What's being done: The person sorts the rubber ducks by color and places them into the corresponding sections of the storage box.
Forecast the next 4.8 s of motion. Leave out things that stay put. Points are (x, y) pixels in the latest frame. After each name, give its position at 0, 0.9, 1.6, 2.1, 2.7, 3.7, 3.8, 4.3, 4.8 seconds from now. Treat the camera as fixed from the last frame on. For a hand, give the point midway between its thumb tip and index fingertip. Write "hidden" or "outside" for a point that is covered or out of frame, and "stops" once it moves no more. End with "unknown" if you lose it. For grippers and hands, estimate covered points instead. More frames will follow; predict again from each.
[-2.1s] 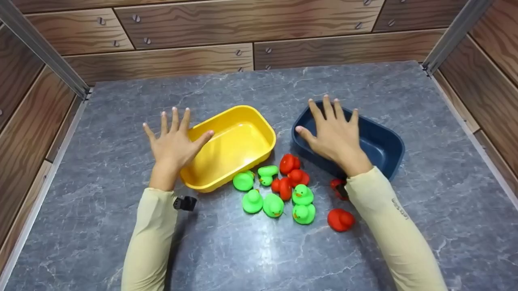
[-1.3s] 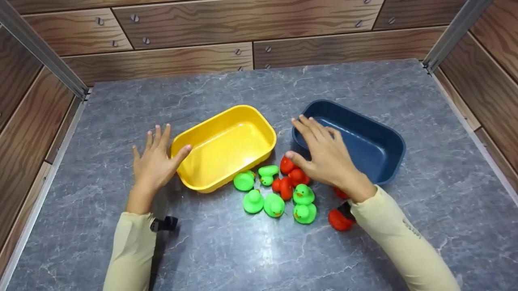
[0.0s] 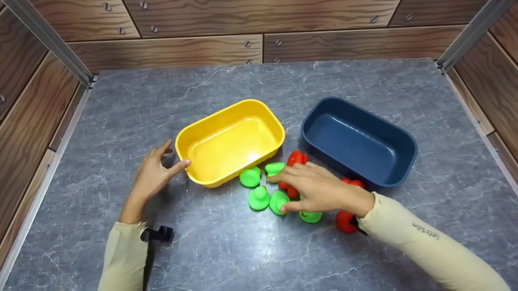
green rubber duck: (279, 202) (280, 206) (279, 191) (277, 163) (264, 140) (253, 132) (253, 131) (254, 150) (254, 150)
right hand: (281, 198) (288, 210) (288, 196) (288, 169) (276, 145) (264, 135) (263, 134) (264, 131) (268, 134)

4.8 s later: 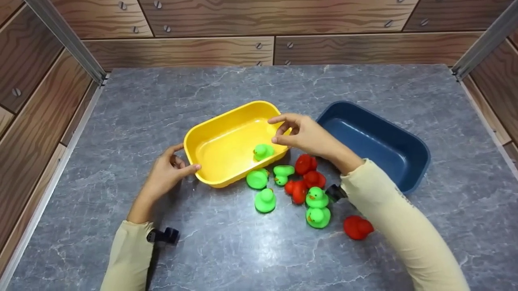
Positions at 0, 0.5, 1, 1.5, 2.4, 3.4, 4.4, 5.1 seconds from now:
green rubber duck: (318, 217) (318, 217) (318, 217) (318, 217) (318, 217) (316, 218) (316, 222) (328, 203)
right hand: (277, 136) (283, 139) (294, 155) (306, 181) (320, 211) (322, 221) (322, 221) (340, 200)

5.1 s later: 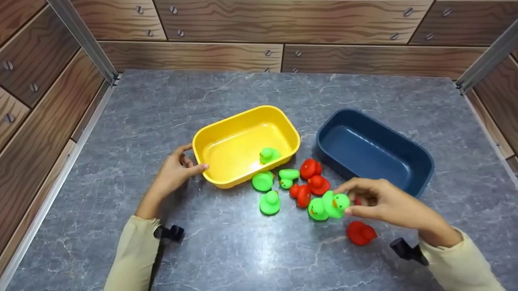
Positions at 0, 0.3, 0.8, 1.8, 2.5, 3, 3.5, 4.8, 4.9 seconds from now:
green rubber duck: (336, 204) (337, 187) (319, 153) (304, 131) (290, 129) (241, 135) stops
right hand: (345, 205) (348, 188) (327, 157) (311, 134) (299, 133) (304, 129) (306, 132) (324, 183) (323, 187)

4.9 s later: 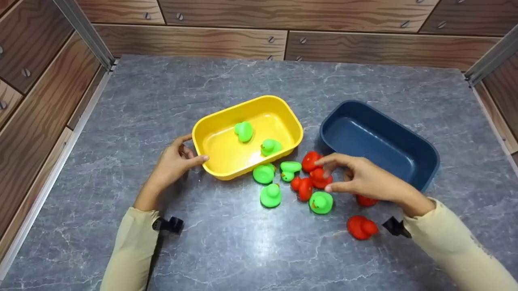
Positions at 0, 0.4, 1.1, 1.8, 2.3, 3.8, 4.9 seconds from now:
green rubber duck: (321, 203) (321, 203) (321, 203) (321, 204) (321, 206) (298, 188) (254, 147)
right hand: (326, 181) (327, 196) (330, 206) (326, 208) (325, 209) (306, 190) (263, 151)

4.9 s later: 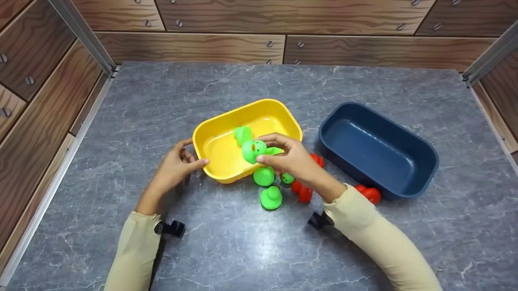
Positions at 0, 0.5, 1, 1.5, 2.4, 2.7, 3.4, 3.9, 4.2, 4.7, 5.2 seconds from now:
green rubber duck: (254, 150) (246, 141) (240, 138) (242, 138) (228, 168) stops
right hand: (263, 154) (254, 145) (249, 142) (251, 139) (265, 153) (268, 167) (275, 189) (277, 199) (279, 198) (283, 200) (288, 194)

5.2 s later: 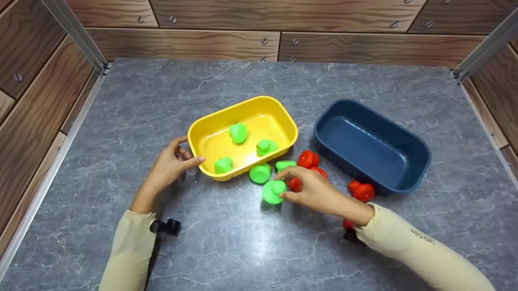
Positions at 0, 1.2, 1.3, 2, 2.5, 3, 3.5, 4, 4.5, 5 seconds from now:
green rubber duck: (274, 192) (262, 140) (259, 139) (249, 130) (248, 130) (245, 129) (248, 156) stops
right hand: (284, 190) (277, 142) (274, 140) (262, 133) (261, 133) (258, 132) (266, 130) (278, 136) (284, 151) (287, 164)

